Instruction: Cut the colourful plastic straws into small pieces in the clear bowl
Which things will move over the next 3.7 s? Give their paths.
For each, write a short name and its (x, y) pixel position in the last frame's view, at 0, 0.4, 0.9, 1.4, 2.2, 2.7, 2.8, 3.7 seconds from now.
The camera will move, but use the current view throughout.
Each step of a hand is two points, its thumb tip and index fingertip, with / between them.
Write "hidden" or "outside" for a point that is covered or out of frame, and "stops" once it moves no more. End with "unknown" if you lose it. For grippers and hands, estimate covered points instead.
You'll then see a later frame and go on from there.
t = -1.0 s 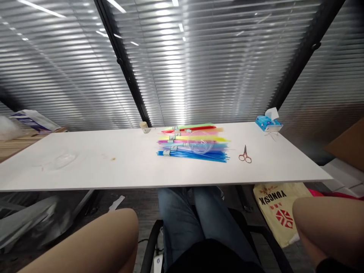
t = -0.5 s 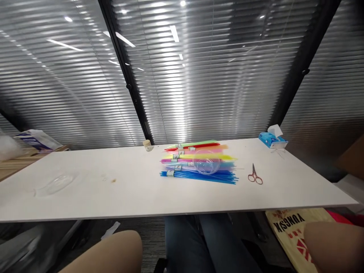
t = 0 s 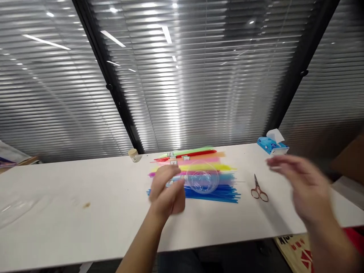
clear plastic bowl: (203, 179) (203, 179) (203, 179) (203, 179) (209, 177) (217, 177) (219, 177) (235, 183)
left hand: (178, 184)/(182, 178) (172, 181)/(177, 181) (172, 186)/(176, 186) (176, 184)/(178, 185) (178, 184)/(180, 185) (178, 185)/(180, 185) (178, 184)/(180, 185) (173, 174)/(174, 172)

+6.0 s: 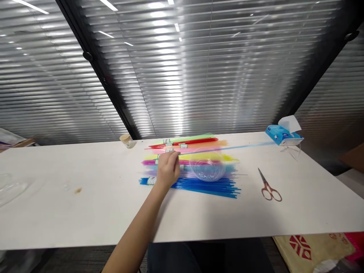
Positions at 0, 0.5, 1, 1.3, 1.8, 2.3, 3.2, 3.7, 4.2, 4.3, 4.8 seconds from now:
rose-gold scissors: (268, 187) (268, 187) (268, 187) (266, 185) (268, 187) (259, 182) (227, 125) (227, 136) (222, 142) (220, 143) (228, 135)
single blue plastic straw: (219, 149) (214, 155) (195, 156) (188, 156) (188, 156) (184, 159) (172, 161) (173, 160) (175, 160) (174, 160) (182, 156)
left hand: (177, 159)/(181, 154) (177, 162)/(184, 157) (179, 160)/(181, 156) (177, 161)/(182, 157) (177, 161)/(185, 155) (178, 163)/(185, 157) (178, 160)/(180, 159) (177, 162)/(179, 161) (180, 163)/(182, 160) (181, 164)/(183, 160) (198, 182)/(195, 170)

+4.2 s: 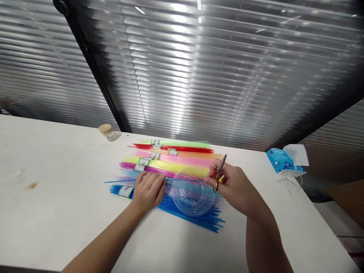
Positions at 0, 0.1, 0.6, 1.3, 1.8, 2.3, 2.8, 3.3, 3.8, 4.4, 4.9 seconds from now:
rose-gold scissors: (219, 173) (217, 173) (229, 167) (218, 167) (208, 180) (195, 185) (194, 184) (194, 181) (193, 176) (193, 177) (197, 177)
clear plastic bowl: (193, 193) (193, 193) (193, 194) (182, 173) stops
single blue plastic straw: (156, 179) (155, 180) (165, 178) (162, 185) (138, 184) (138, 187) (140, 187) (139, 187) (136, 188) stops
left hand: (163, 180)/(166, 177) (163, 181)/(167, 178) (179, 212)/(179, 193) (177, 197)/(171, 177) (160, 176)/(160, 174) (160, 179)/(161, 181) (162, 181)/(162, 182) (161, 182)/(161, 184) (162, 180)/(161, 181) (163, 179)/(163, 177) (163, 179)/(163, 178)
right hand: (208, 178)/(212, 179) (207, 177)/(210, 179) (216, 174)/(221, 173) (212, 175)/(222, 182) (195, 182)/(206, 192) (182, 192)/(198, 199) (181, 189)/(199, 198) (183, 185)/(198, 195) (185, 177)/(196, 190) (184, 178)/(198, 189) (186, 177)/(200, 190)

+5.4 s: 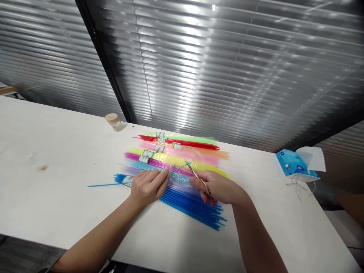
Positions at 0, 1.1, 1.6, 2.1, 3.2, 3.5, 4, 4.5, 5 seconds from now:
rose-gold scissors: (196, 177) (196, 176) (197, 175) (198, 176) (207, 172) (206, 165) (208, 162) (225, 158) (226, 158)
clear plastic bowl: (186, 168) (186, 168) (186, 168) (186, 168) (186, 168) (186, 169) (189, 173) (202, 166) (204, 168)
single blue plastic straw: (140, 180) (140, 179) (139, 179) (141, 179) (119, 183) (120, 183) (121, 183) (125, 180) (118, 183)
left hand: (167, 173)/(168, 172) (167, 175)/(169, 172) (166, 174)/(168, 172) (167, 175)/(170, 172) (158, 163)/(156, 164) (162, 163)/(157, 168) (162, 165)/(159, 168) (162, 166)/(158, 169) (160, 166)/(157, 165)
right hand: (185, 182)/(199, 190) (184, 183)/(199, 190) (185, 182)/(199, 190) (186, 181)/(200, 191) (196, 175)/(206, 186) (196, 170)/(206, 180) (207, 168)/(210, 174) (222, 166)/(225, 171) (223, 165)/(226, 172)

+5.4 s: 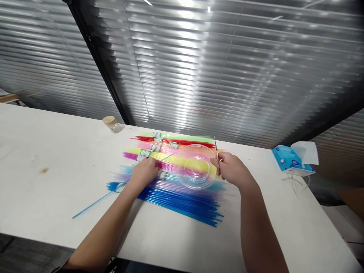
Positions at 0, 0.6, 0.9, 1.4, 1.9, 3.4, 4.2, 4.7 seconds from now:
rose-gold scissors: (217, 155) (205, 160) (203, 161) (230, 153) (212, 156) (186, 177) (186, 173) (186, 172)
clear plastic bowl: (196, 167) (186, 172) (184, 173) (208, 156) (193, 161) (183, 160) stops
single blue plastic straw: (123, 185) (132, 171) (140, 172) (162, 188) (156, 179) (136, 171) (136, 172) (132, 173)
left hand: (156, 167)/(155, 169) (157, 159)/(158, 157) (167, 170)/(170, 168) (175, 207)/(168, 204) (177, 208)/(169, 192) (161, 170)/(165, 167) stops
right hand: (214, 162)/(217, 169) (204, 167)/(207, 172) (202, 169)/(205, 174) (222, 159)/(225, 163) (205, 160)/(209, 165) (174, 179)/(186, 191) (176, 177)/(185, 189) (176, 175)/(189, 191)

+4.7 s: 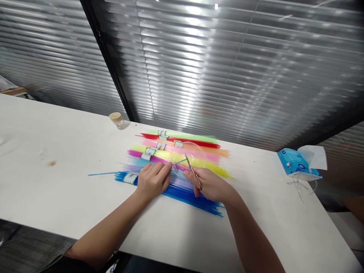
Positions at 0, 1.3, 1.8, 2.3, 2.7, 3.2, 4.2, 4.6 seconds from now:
single blue plastic straw: (139, 169) (143, 168) (141, 169) (145, 169) (148, 168) (147, 168) (138, 171) (136, 173)
right hand: (182, 173)/(195, 190) (180, 176)/(193, 189) (179, 176)/(192, 188) (178, 177)/(192, 193) (177, 179)/(195, 192) (178, 178)/(197, 193) (179, 178)/(192, 191) (180, 175)/(194, 187)

